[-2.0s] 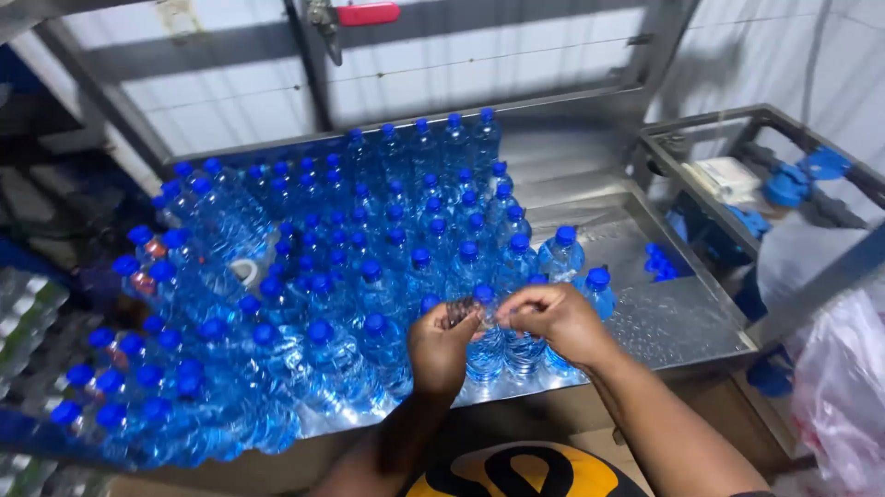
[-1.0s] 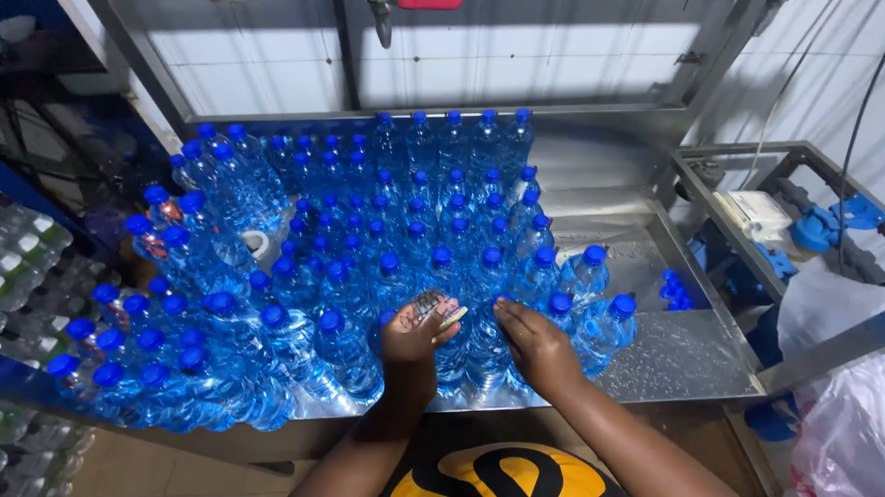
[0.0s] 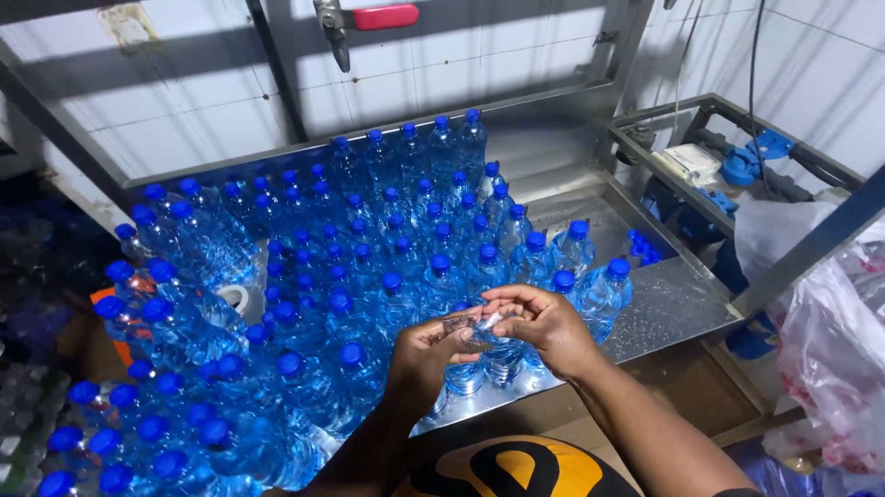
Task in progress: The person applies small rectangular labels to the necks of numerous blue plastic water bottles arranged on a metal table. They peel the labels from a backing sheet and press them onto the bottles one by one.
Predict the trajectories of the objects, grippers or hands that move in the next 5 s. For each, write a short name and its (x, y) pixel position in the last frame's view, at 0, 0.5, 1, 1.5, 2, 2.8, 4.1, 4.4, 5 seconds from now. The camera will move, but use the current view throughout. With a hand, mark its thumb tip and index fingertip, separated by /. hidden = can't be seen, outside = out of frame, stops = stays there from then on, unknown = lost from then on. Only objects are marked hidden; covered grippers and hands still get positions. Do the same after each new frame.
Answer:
bunch of clear plastic neck labels: (462, 324) (449, 340) (456, 326) (443, 308) (427, 315) (432, 324) (401, 361) (386, 359) (345, 369)
clear plastic neck label: (489, 322) (481, 326) (496, 317) (510, 294) (508, 295) hidden hidden hidden hidden
clear plastic neck label: hidden hidden hidden hidden hidden (453, 315) (416, 346) (401, 340) (406, 332)
left hand: (468, 332)/(479, 312) (460, 348)/(476, 336) (466, 331)/(480, 312) (446, 306)/(455, 300) (428, 313)/(439, 305) (446, 323)/(446, 319) (406, 349)/(412, 344) (391, 354)/(398, 350) (347, 366)/(360, 352)
right hand: (492, 329)/(484, 297) (485, 321)/(480, 322) (502, 312)/(503, 316) (518, 299)/(514, 282) (519, 295)/(502, 268) (454, 319)/(458, 304) (412, 352)/(414, 345) (405, 343)/(400, 333) (431, 321)/(402, 322)

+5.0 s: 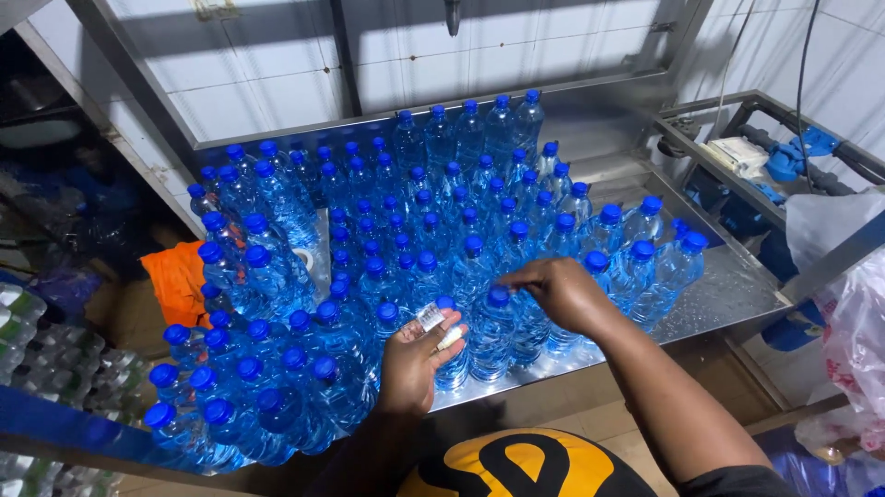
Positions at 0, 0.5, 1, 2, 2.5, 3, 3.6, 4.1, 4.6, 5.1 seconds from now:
bunch of clear plastic neck labels: (438, 324) (429, 334) (442, 340) (409, 348) (403, 343) (421, 343) (413, 344) (387, 319) (357, 302) (373, 235)
clear plastic neck label: hidden hidden hidden hidden hidden hidden (433, 334) (439, 282) (429, 253) hidden
left hand: (445, 321)/(449, 311) (427, 328)/(443, 320) (446, 332)/(452, 328) (417, 341)/(421, 333) (406, 336)/(414, 328) (431, 339)/(435, 332) (429, 343)/(435, 336) (396, 317)/(397, 308) (354, 302)/(365, 292) (383, 226)/(378, 235)
right hand: (523, 283)/(495, 283) (495, 288)/(501, 278) (474, 343)/(475, 314) (458, 313)/(449, 301) (475, 338)/(432, 301) (438, 332)/(437, 337) (435, 334)/(433, 345) (454, 274)/(437, 273) (423, 256)/(427, 247) (403, 247)/(392, 218)

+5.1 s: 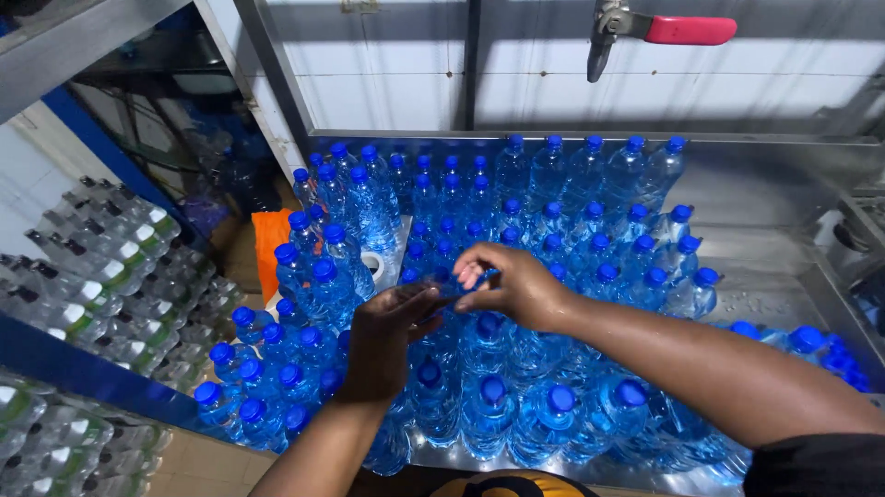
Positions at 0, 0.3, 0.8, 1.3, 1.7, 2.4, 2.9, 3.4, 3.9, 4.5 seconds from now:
bunch of clear plastic neck labels: (427, 293) (430, 280) (409, 278) (385, 270) (377, 267) (377, 270) (382, 266) (388, 260) (375, 273) (358, 289)
clear plastic neck label: hidden (446, 272) (437, 274) (476, 299) (473, 294) hidden hidden hidden hidden hidden
clear plastic neck label: hidden hidden hidden hidden hidden hidden hidden (400, 251) (408, 263) (437, 301)
left hand: (439, 288)/(435, 290) (444, 281)/(441, 281) (427, 269)/(429, 275) (399, 257)/(399, 266) (390, 260)/(393, 268) (391, 264)/(394, 268) (392, 257)/(394, 259) (395, 254)/(396, 255) (388, 270)/(389, 273) (363, 276)/(373, 277)
right hand: (458, 308)/(457, 271) (441, 277)/(442, 278) (456, 268)/(439, 266) (481, 300)/(473, 300) (478, 309)/(470, 297) (482, 315)/(467, 301) (415, 266)/(413, 253) (398, 254)/(400, 244) (423, 257)/(407, 257) (450, 304)/(437, 299)

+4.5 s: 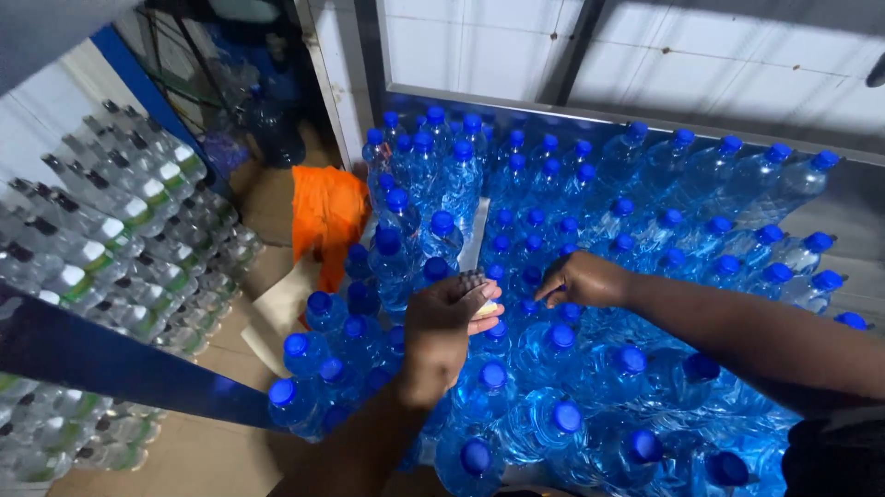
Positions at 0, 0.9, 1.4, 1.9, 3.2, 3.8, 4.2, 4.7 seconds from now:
bunch of clear plastic neck labels: (478, 294) (474, 292) (474, 274) (490, 279) (475, 282) (464, 298) stops
clear plastic neck label: hidden hidden hidden (507, 267) (501, 279) (491, 300) stops
left hand: (493, 282)/(492, 280) (484, 282)/(484, 281) (495, 262)/(489, 262) (513, 273)/(505, 272) (500, 276)/(493, 276) (485, 290)/(480, 291) (473, 293)/(475, 296) (469, 294)/(472, 297)
right hand: (544, 310)/(530, 302) (533, 319)/(514, 307) (497, 267)/(494, 249) (503, 265)/(501, 265) (520, 279)/(505, 268) (497, 305)/(493, 300) (488, 308)/(483, 301) (492, 308)/(485, 297)

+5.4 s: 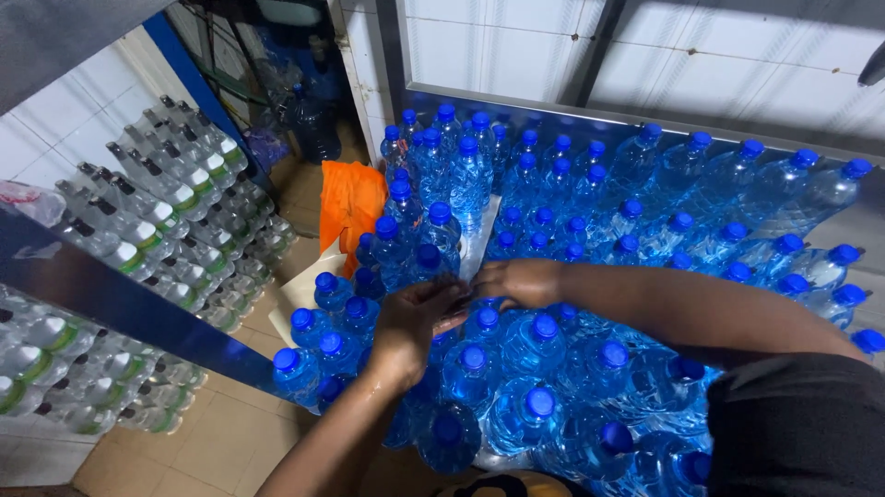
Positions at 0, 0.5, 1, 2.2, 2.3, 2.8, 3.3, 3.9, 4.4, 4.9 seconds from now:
bunch of clear plastic neck labels: (451, 293) (463, 286) (469, 292) (436, 290) (434, 289) (433, 288) (442, 284) (451, 277) (459, 276) (463, 281)
clear plastic neck label: hidden hidden (493, 276) (459, 284) hidden hidden hidden hidden hidden hidden
clear plastic neck label: hidden hidden hidden hidden hidden hidden hidden (471, 280) (539, 244) (528, 254)
left hand: (461, 287)/(464, 286) (480, 277)/(477, 274) (497, 292)/(487, 286) (451, 284)/(447, 281) (447, 286)/(444, 282) (439, 286)/(440, 282) (451, 279)/(457, 272) (471, 272)/(467, 265) (473, 273)/(467, 271) (469, 275)/(473, 273)
right hand: (495, 318)/(475, 298) (474, 281)/(476, 271) (501, 266)/(497, 266) (482, 318)/(474, 308) (472, 304)/(475, 306) (458, 314)/(472, 312) (458, 295)/(464, 272) (488, 288)/(478, 271) (539, 250)/(537, 250) (528, 270)/(528, 258)

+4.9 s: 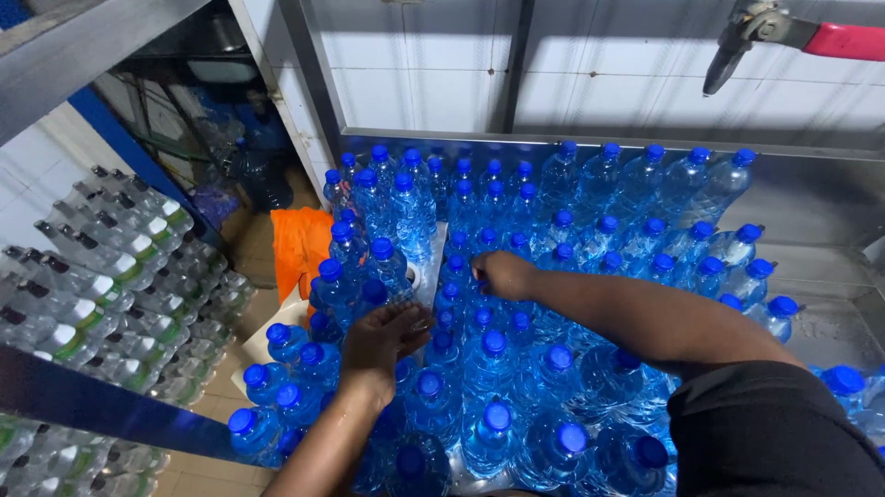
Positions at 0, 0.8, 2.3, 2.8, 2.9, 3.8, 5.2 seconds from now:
clear plastic neck label: hidden hidden (435, 301) (522, 273) (521, 278) hidden hidden
left hand: (417, 309)/(421, 305) (410, 317)/(422, 307) (430, 304)/(424, 301) (428, 309)/(425, 305) (429, 310)/(424, 305) (426, 311)/(425, 307) (445, 321)/(433, 317)
right hand: (481, 293)/(479, 281) (487, 304)/(477, 291) (452, 306)/(432, 291) (521, 275)/(523, 275) (520, 280)/(519, 277) (517, 299)/(524, 293) (428, 286)/(425, 279)

